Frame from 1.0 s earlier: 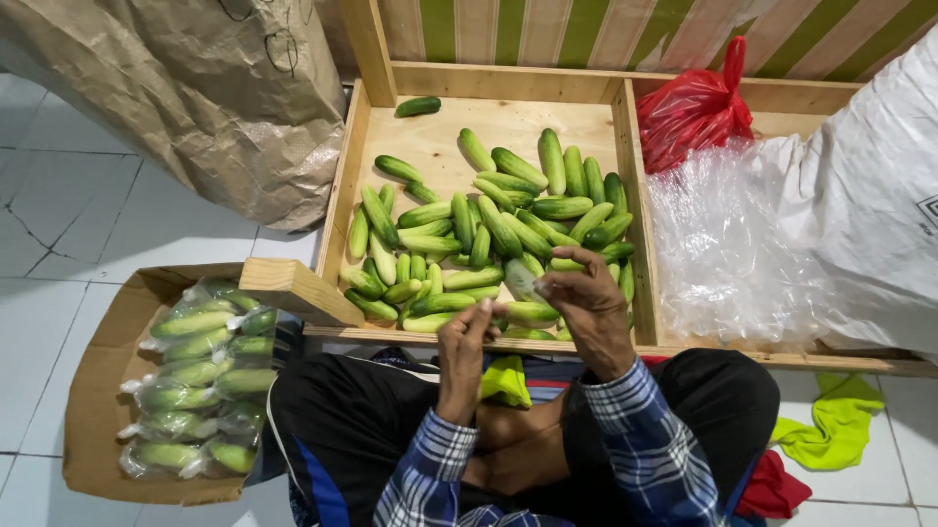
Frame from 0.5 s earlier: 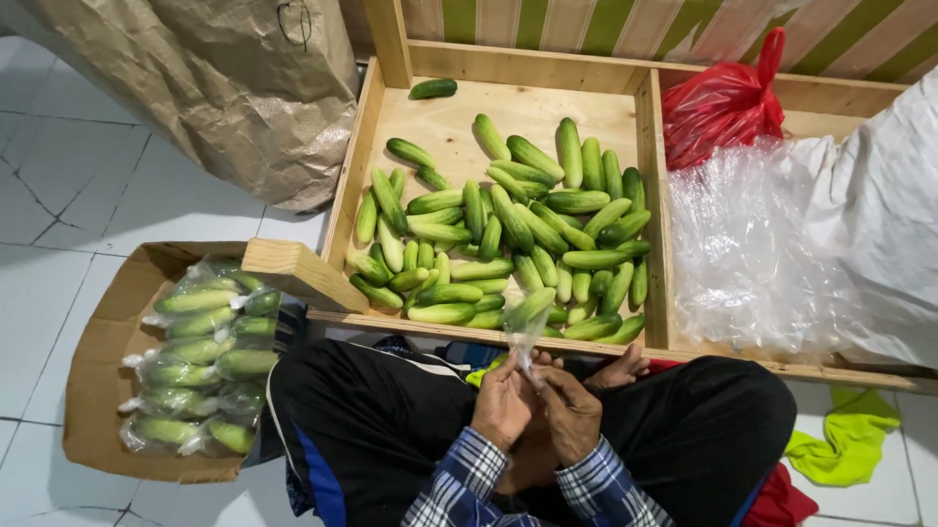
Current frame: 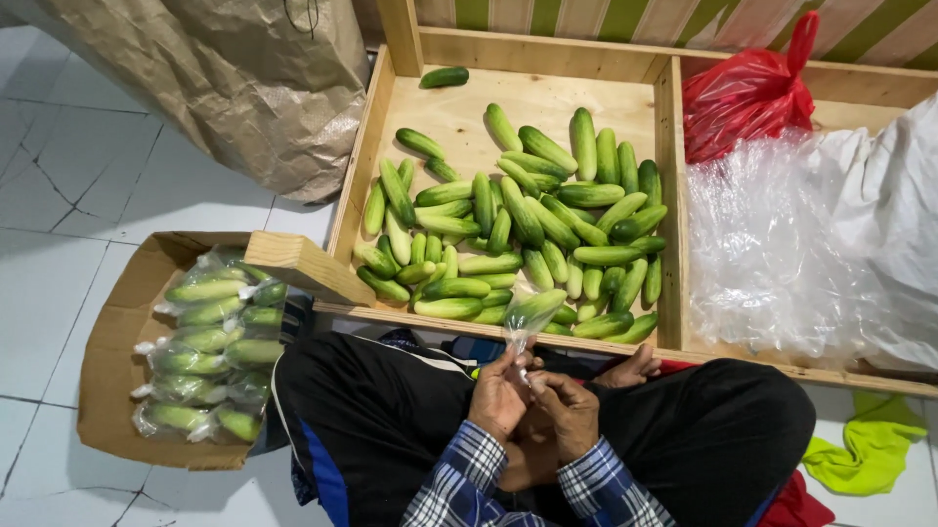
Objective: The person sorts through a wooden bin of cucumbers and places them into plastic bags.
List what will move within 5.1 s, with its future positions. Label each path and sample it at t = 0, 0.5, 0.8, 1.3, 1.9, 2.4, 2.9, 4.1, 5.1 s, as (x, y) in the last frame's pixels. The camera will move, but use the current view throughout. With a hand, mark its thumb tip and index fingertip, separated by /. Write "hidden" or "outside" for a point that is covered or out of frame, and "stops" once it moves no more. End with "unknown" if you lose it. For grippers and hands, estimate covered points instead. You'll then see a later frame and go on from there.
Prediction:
cucumber in a clear plastic bag: (533, 312) (519, 314) (515, 314) (516, 319) (510, 319) (555, 310) (539, 325) (543, 309) (545, 308)
left hand: (511, 346)/(534, 340) (503, 355)/(521, 341) (499, 350)/(520, 340) (500, 358)/(519, 361) (509, 347)/(512, 349) (537, 336)/(528, 330) (529, 317)/(531, 309) (502, 345)/(501, 341) (507, 352)/(504, 342)
right hand: (535, 386)/(533, 382) (533, 391)/(531, 387) (532, 389)/(530, 385) (531, 389)/(527, 386) (528, 390)/(526, 385) (547, 360)/(537, 344) (541, 307)/(538, 301) (525, 334)/(517, 327) (516, 343)/(510, 336)

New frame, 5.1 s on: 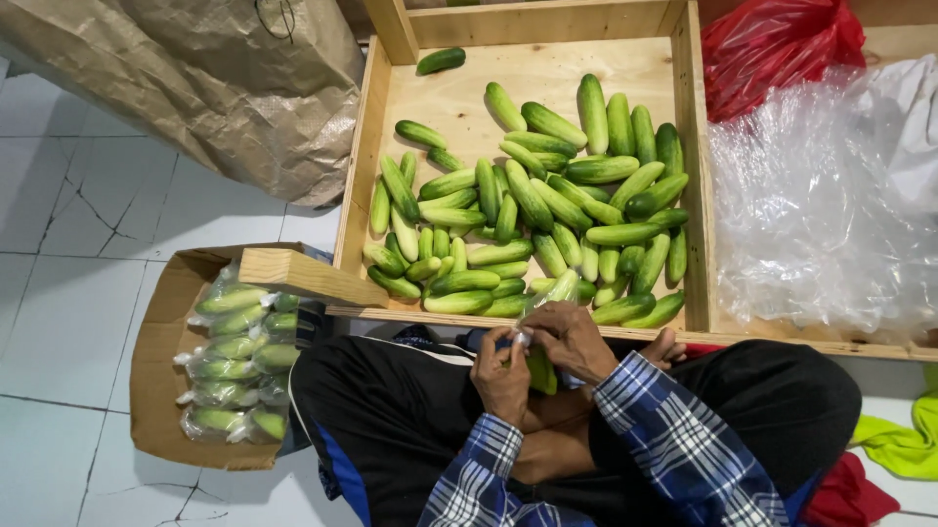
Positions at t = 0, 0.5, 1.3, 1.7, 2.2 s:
cucumber in a clear plastic bag: (554, 296) (551, 292) (534, 292) stops
left hand: (518, 342)/(513, 333) (522, 341)/(522, 330) (526, 329)/(522, 321) (531, 319)/(527, 315) (535, 319)/(536, 315)
right hand: (524, 334)/(518, 327) (524, 346)/(521, 334) (532, 332)/(530, 331) (533, 324)/(534, 319) (542, 314)/(541, 318)

